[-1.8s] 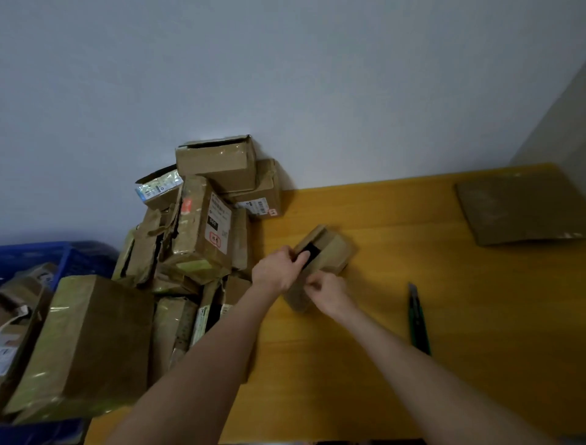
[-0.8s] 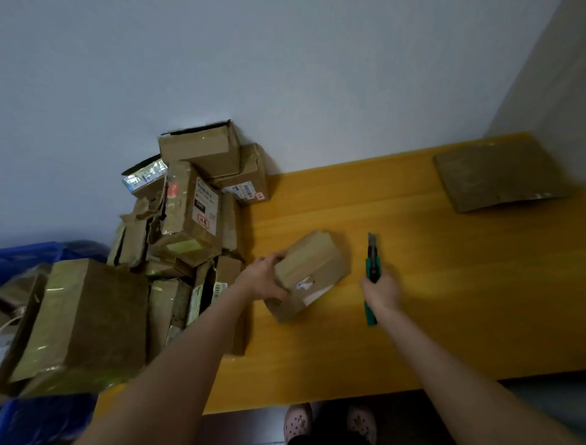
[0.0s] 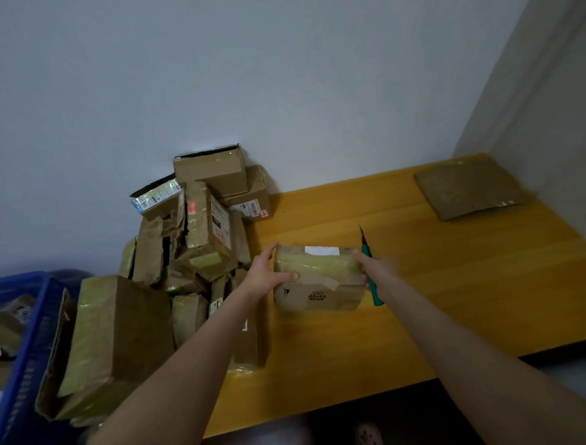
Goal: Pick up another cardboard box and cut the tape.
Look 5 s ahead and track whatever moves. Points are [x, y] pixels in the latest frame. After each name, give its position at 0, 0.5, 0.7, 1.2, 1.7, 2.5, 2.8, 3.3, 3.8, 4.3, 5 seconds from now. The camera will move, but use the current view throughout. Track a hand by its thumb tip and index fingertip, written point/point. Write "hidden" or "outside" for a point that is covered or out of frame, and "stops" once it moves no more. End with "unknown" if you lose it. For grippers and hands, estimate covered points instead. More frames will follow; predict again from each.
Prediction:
small taped cardboard box with torn white label: [320, 277] [310, 289] [308, 288] [311, 269] [310, 283] [310, 284] [310, 283] [310, 284] [314, 291] stops
green and black utility knife: [371, 267] [353, 281] [358, 287] [364, 271] [381, 301] [378, 302] [380, 316] [385, 314] [349, 281] [336, 280] [332, 279]
left hand: [299, 277]/[278, 243] [317, 314]/[309, 256] [314, 309]/[311, 261] [321, 296]/[314, 239] [317, 307]/[311, 255] [317, 308]/[311, 256] [316, 309]/[311, 256] [317, 309]/[309, 257] [300, 311]/[281, 259] [296, 315]/[278, 265] [295, 313]/[277, 266]
right hand: [353, 250]/[357, 265] [340, 272]/[344, 275] [347, 274]/[347, 279] [356, 266]/[357, 263] [366, 292]/[368, 278] [365, 295]/[366, 286] [365, 307]/[370, 302] [369, 303]/[375, 293] [341, 283]/[336, 265] [337, 277]/[325, 268] [332, 276]/[319, 273]

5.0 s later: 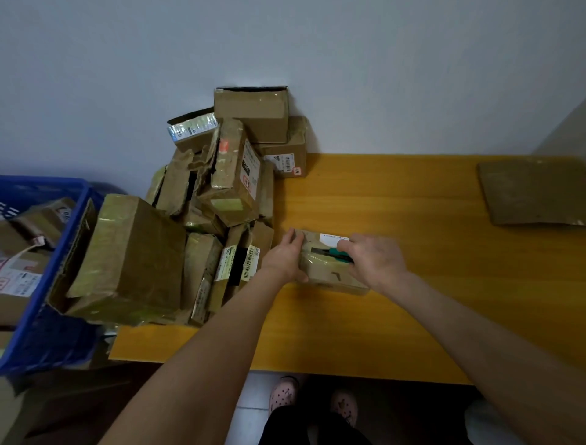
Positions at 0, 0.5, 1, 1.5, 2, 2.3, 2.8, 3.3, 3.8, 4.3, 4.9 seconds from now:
small taped cardboard box with torn white label: [330, 262] [331, 262] [334, 262] [329, 257] [333, 239] [335, 252] [330, 253] [330, 254] [329, 253] [329, 255] [334, 266]
green and black utility knife: [353, 257] [368, 253] [391, 240] [364, 244] [370, 270] [388, 272] [401, 290] [401, 287] [398, 290] [396, 305] [383, 284]
left hand: [305, 279]/[298, 228] [303, 279]/[299, 229] [302, 278]/[300, 230] [318, 256]/[298, 264] [346, 269]/[315, 218] [322, 273]/[339, 223] [341, 280]/[345, 228] [338, 281]/[342, 227] [339, 280]/[341, 228] [338, 281]/[341, 229] [338, 257]/[317, 229]
right hand: [353, 253]/[341, 247] [368, 250]/[346, 246] [383, 246]/[379, 231] [359, 237]/[365, 237] [364, 261]/[366, 261] [380, 259]/[389, 250] [392, 277]/[397, 259] [392, 275]/[394, 256] [385, 281]/[387, 259] [383, 293]/[387, 273] [380, 274]/[394, 268]

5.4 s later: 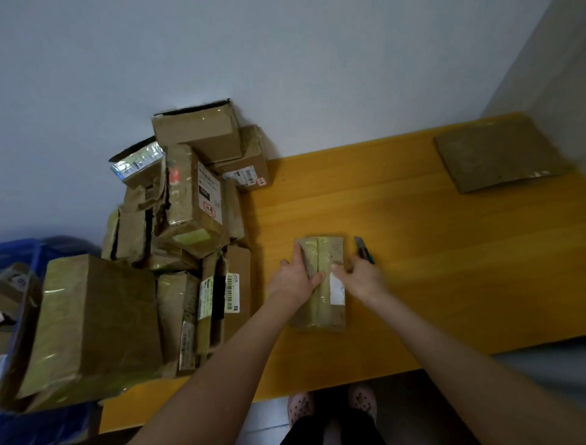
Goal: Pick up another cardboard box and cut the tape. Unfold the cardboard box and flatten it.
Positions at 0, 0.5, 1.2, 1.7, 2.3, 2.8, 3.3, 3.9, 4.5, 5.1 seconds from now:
small taped cardboard box with torn white label: [320, 281] [323, 283] [319, 265] [314, 248] [308, 220] [310, 204] [325, 194] [329, 218] [332, 210] [299, 200]
green and black utility knife: [371, 268] [381, 289] stops
left hand: [323, 271]/[294, 239] [324, 278]/[291, 244] [297, 246]/[295, 253] [272, 226]/[275, 232] [303, 171]/[293, 158] [284, 208]/[251, 186] [222, 167]/[269, 198] [305, 254]/[311, 203] [291, 246]/[293, 179] [274, 209]/[239, 199]
right hand: [332, 263]/[342, 267] [335, 276]/[346, 283] [314, 261]/[346, 259] [352, 241]/[353, 243] [352, 177]/[353, 181] [368, 185]/[368, 199] [383, 201]/[384, 189] [392, 183]/[374, 207] [384, 202]/[381, 207] [365, 203]/[368, 215]

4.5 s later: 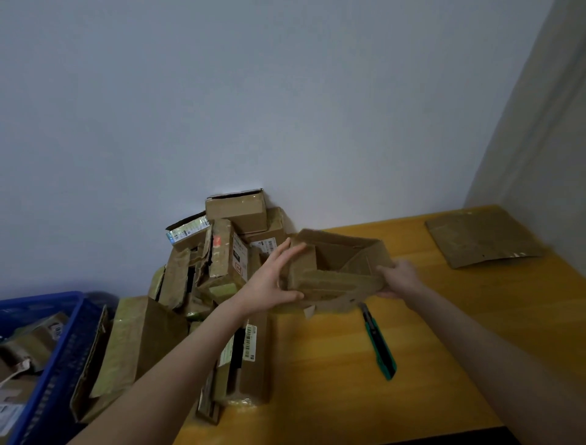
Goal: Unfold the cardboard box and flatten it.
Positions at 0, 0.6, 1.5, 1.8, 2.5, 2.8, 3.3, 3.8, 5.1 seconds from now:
small taped cardboard box with torn white label: [336, 271] [311, 263] [317, 278] [325, 314] [353, 313] [347, 310] [341, 307] [342, 307] [387, 268]
left hand: [304, 295]/[307, 245] [291, 269]/[265, 261] [269, 270]/[257, 260] [285, 296]/[272, 285] [306, 324]/[285, 304] [333, 327]/[327, 303] [334, 333]/[325, 310] [335, 333]/[325, 309] [328, 274]/[316, 273]
right hand: [377, 267]/[375, 271] [361, 266]/[363, 276] [368, 280]/[372, 281] [354, 323]/[355, 312] [342, 335]/[344, 305] [337, 326]/[335, 302] [334, 331]/[335, 306] [335, 332]/[335, 306] [391, 285]/[417, 263]

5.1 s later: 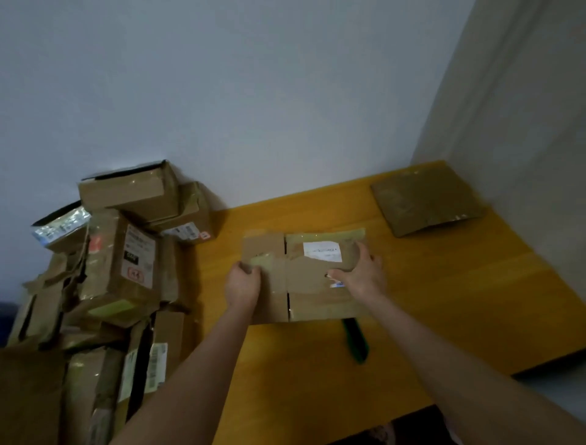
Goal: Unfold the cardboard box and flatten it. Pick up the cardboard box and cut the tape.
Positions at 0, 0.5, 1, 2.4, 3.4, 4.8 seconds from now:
small taped cardboard box with torn white label: [306, 276] [433, 197] [451, 183] hidden [428, 200] [428, 200]
green and black utility knife: [353, 333] [353, 333] [353, 333] [353, 333] [353, 333] [310, 301]
cardboard box with red-stamped shipping label: hidden hidden hidden [120, 256] [247, 272] [248, 294]
left hand: [256, 265]/[243, 263] [373, 201]/[364, 198] [401, 215]/[381, 192] [88, 256]/[83, 268] [219, 272]/[211, 251] [246, 316]/[250, 265]
right hand: [327, 272]/[357, 241] [427, 208]/[446, 182] [422, 219]/[428, 190] [101, 274]/[129, 262] [242, 271]/[255, 277] [307, 286]/[306, 293]

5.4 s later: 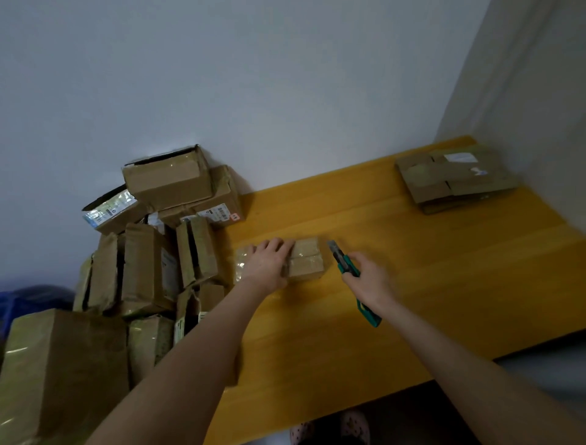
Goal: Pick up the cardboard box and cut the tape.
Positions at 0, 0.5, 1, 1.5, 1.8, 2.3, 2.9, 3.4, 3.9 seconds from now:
green and black utility knife: [354, 284] [351, 272] [356, 274] [353, 270] [353, 273] [354, 286] [352, 282] [354, 283] [360, 302]
right hand: [344, 271]/[346, 252] [345, 268]/[343, 249] [348, 270]/[347, 252] [346, 267]/[341, 249] [346, 270]/[341, 253] [347, 283]/[339, 264] [343, 276]/[338, 258] [344, 279]/[337, 259] [348, 291]/[345, 273]

